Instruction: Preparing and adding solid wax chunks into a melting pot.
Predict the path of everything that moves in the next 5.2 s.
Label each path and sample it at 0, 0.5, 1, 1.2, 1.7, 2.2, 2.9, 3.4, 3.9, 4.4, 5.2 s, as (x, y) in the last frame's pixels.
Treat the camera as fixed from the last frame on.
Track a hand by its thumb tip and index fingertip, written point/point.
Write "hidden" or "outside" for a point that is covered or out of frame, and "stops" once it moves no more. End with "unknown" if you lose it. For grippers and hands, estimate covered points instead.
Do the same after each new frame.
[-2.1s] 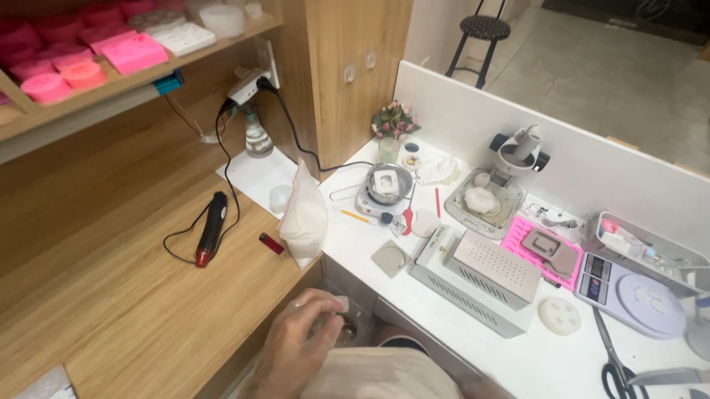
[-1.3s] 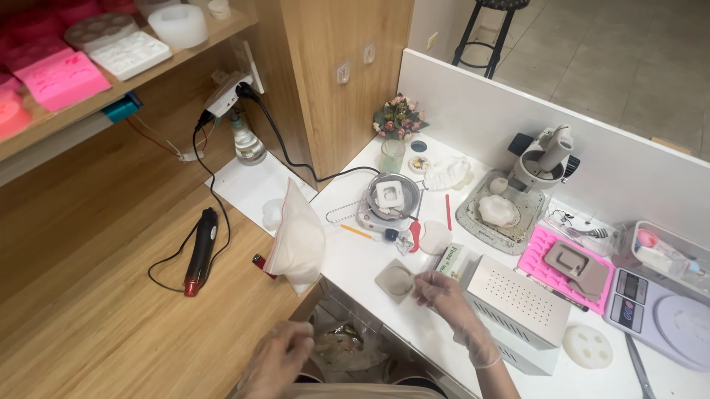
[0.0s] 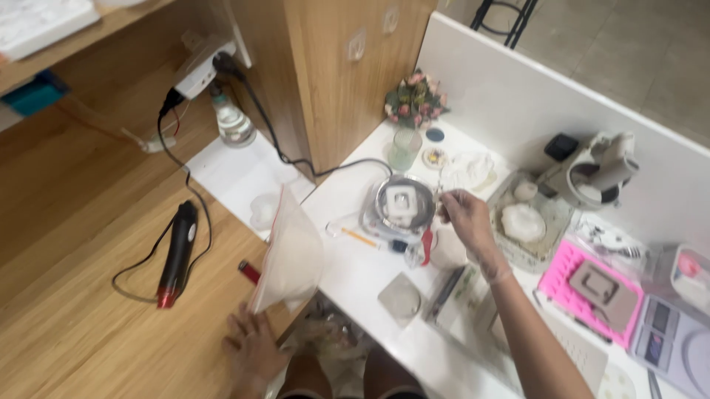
thin metal stirring spoon: (433, 207) (436, 199) (423, 198) (428, 194) (431, 194) (427, 200) (440, 194) (435, 207) (431, 200) (433, 196) (419, 204)
left hand: (293, 351)/(257, 309) (361, 270)/(352, 249) (360, 274)/(353, 247) stops
right hand: (443, 195)/(435, 200) (454, 194)/(444, 197) (449, 193)/(436, 193) (455, 190)/(444, 190) (447, 195)/(442, 191) (443, 197)/(437, 196) (455, 192)/(452, 192) (450, 197)/(442, 204) (443, 198)/(441, 197) (447, 196)/(442, 195) (429, 210)/(425, 204)

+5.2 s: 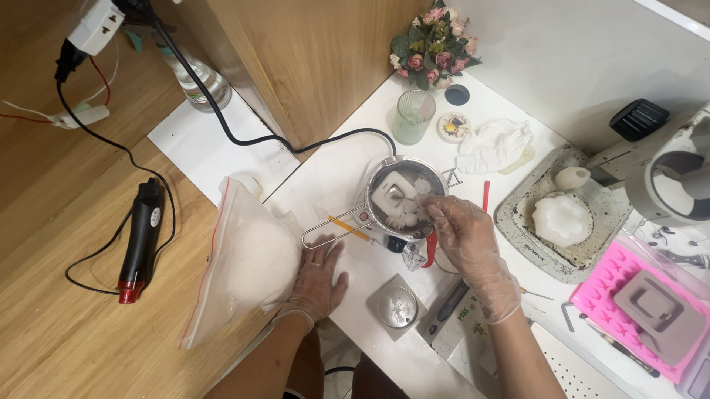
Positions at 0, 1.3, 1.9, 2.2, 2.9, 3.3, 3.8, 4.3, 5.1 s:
thin metal stirring spoon: (417, 201) (411, 201) (412, 199) (412, 202) (418, 215) (440, 190) (432, 193) (420, 201) (434, 195)
square white wax block: (394, 194) (395, 194) (396, 193) (396, 193) (395, 193) (396, 194) (394, 195) (393, 196) (411, 188)
left hand: (344, 277)/(338, 243) (345, 276)/(340, 242) (345, 275)/(339, 241) (345, 276)/(340, 242) (345, 275)/(338, 241) (345, 276)/(339, 242) (344, 276)/(339, 242) (345, 277)/(339, 244) (405, 203)/(396, 193)
right hand: (430, 210)/(426, 202) (426, 219)/(417, 208) (433, 217)/(420, 203) (428, 217)/(420, 208) (430, 209)/(426, 215) (451, 191)/(445, 185) (470, 185)/(454, 189) (458, 198)/(443, 196) (476, 191)/(460, 191)

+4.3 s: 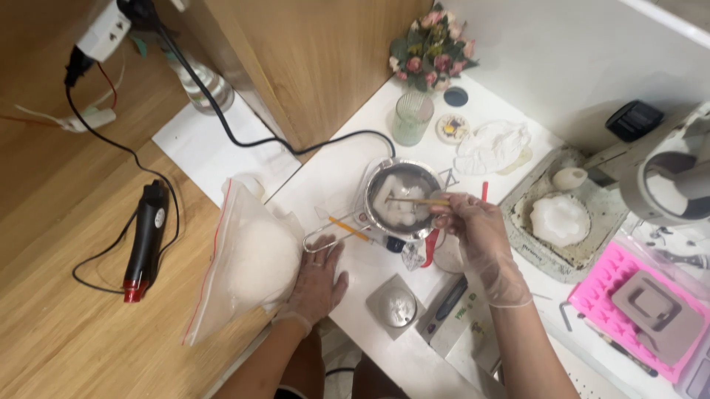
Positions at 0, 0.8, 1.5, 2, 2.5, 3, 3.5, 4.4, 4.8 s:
square white wax block: (390, 196) (409, 188) (419, 189) (413, 179) (416, 180) (420, 182) (423, 211) (402, 191) (397, 193)
left hand: (345, 276)/(338, 244) (402, 202)/(394, 193) (406, 194)/(402, 186) (389, 181)/(400, 174) (402, 189)/(405, 180) (404, 188)/(406, 178) (375, 175)/(381, 166) (380, 179)/(386, 161) (385, 186)/(387, 178)
right hand: (455, 197)/(440, 196) (472, 191)/(456, 191) (438, 198)/(459, 157) (414, 191)/(419, 187) (422, 196)/(416, 194) (423, 190)/(423, 195) (429, 200)/(429, 191) (399, 206)/(414, 199) (397, 203)/(414, 202)

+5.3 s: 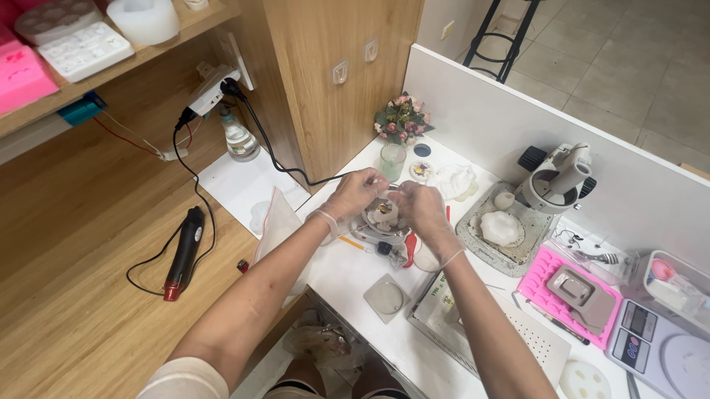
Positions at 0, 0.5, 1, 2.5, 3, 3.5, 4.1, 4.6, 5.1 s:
broken white wax chunk: (375, 182) (374, 178) (374, 174) hidden (379, 184) (372, 195) (364, 186) (391, 193) (395, 186)
left hand: (385, 186)/(382, 187) (386, 169)/(382, 187) (370, 161)/(376, 180) (392, 172)/(384, 184) (380, 178)/(371, 189) (372, 195)/(373, 192) (365, 187)/(364, 185) (382, 191)/(385, 191) (396, 164)/(394, 176)
right hand: (392, 197)/(399, 198) (397, 173)/(397, 193) (406, 168)/(388, 180) (384, 180)/(376, 189) (397, 210)/(392, 201) (382, 200)/(385, 200) (379, 208)/(384, 209) (387, 199)/(399, 200) (388, 190)/(398, 207)

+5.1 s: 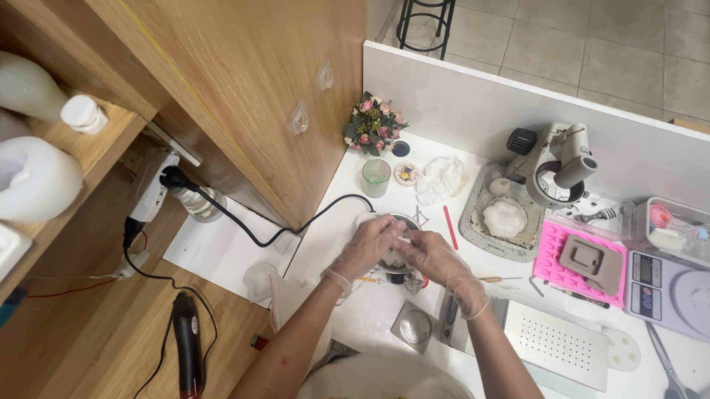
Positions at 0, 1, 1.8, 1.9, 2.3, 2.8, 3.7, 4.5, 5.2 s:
broken white wax chunk: (403, 238) (389, 241) (395, 236) (397, 238) (396, 240) (391, 237) (384, 236) hidden hidden
oblong white wax chunk: hidden hidden hidden hidden hidden hidden (396, 249) (388, 231) (408, 256)
left hand: (400, 223)/(398, 228) (397, 229)/(394, 241) (387, 231)/(392, 233) (392, 232)/(393, 238) (398, 225)/(394, 251) (391, 225)/(395, 242) (387, 235)/(382, 233) (377, 235)/(373, 231) (404, 212)/(412, 236)
right hand: (395, 243)/(409, 254) (391, 247)/(394, 262) (386, 247)/(398, 242) (390, 245)/(397, 243) (400, 238)/(407, 254) (391, 243)/(399, 263) (418, 242)/(420, 245) (393, 242)/(400, 239) (408, 229)/(401, 243)

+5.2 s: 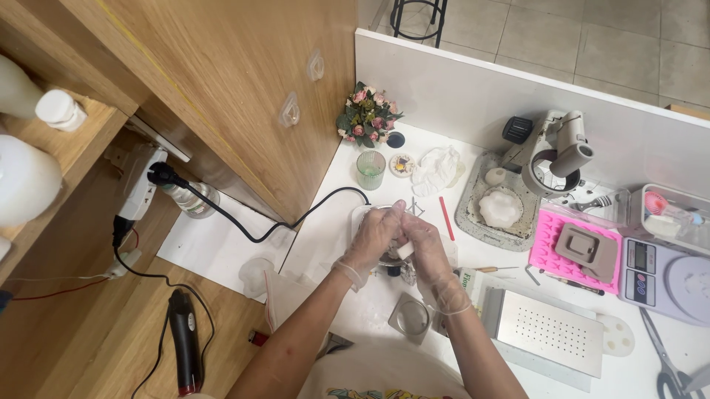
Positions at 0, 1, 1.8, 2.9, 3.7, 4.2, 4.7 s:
oblong white wax chunk: (405, 249) (402, 249) (393, 248) (399, 245) (391, 233) (379, 221) (391, 228)
left hand: (400, 205)/(408, 229) (401, 219)/(397, 225) (389, 212)/(402, 223) (403, 219)/(401, 242) (399, 218)/(399, 236) (373, 197)/(382, 226) (389, 209)/(395, 225)
right hand: (404, 221)/(398, 236) (399, 242)/(397, 241) (398, 232)/(389, 243) (393, 250)/(389, 264) (386, 241)/(380, 262) (397, 235)/(397, 245) (390, 231)/(391, 251)

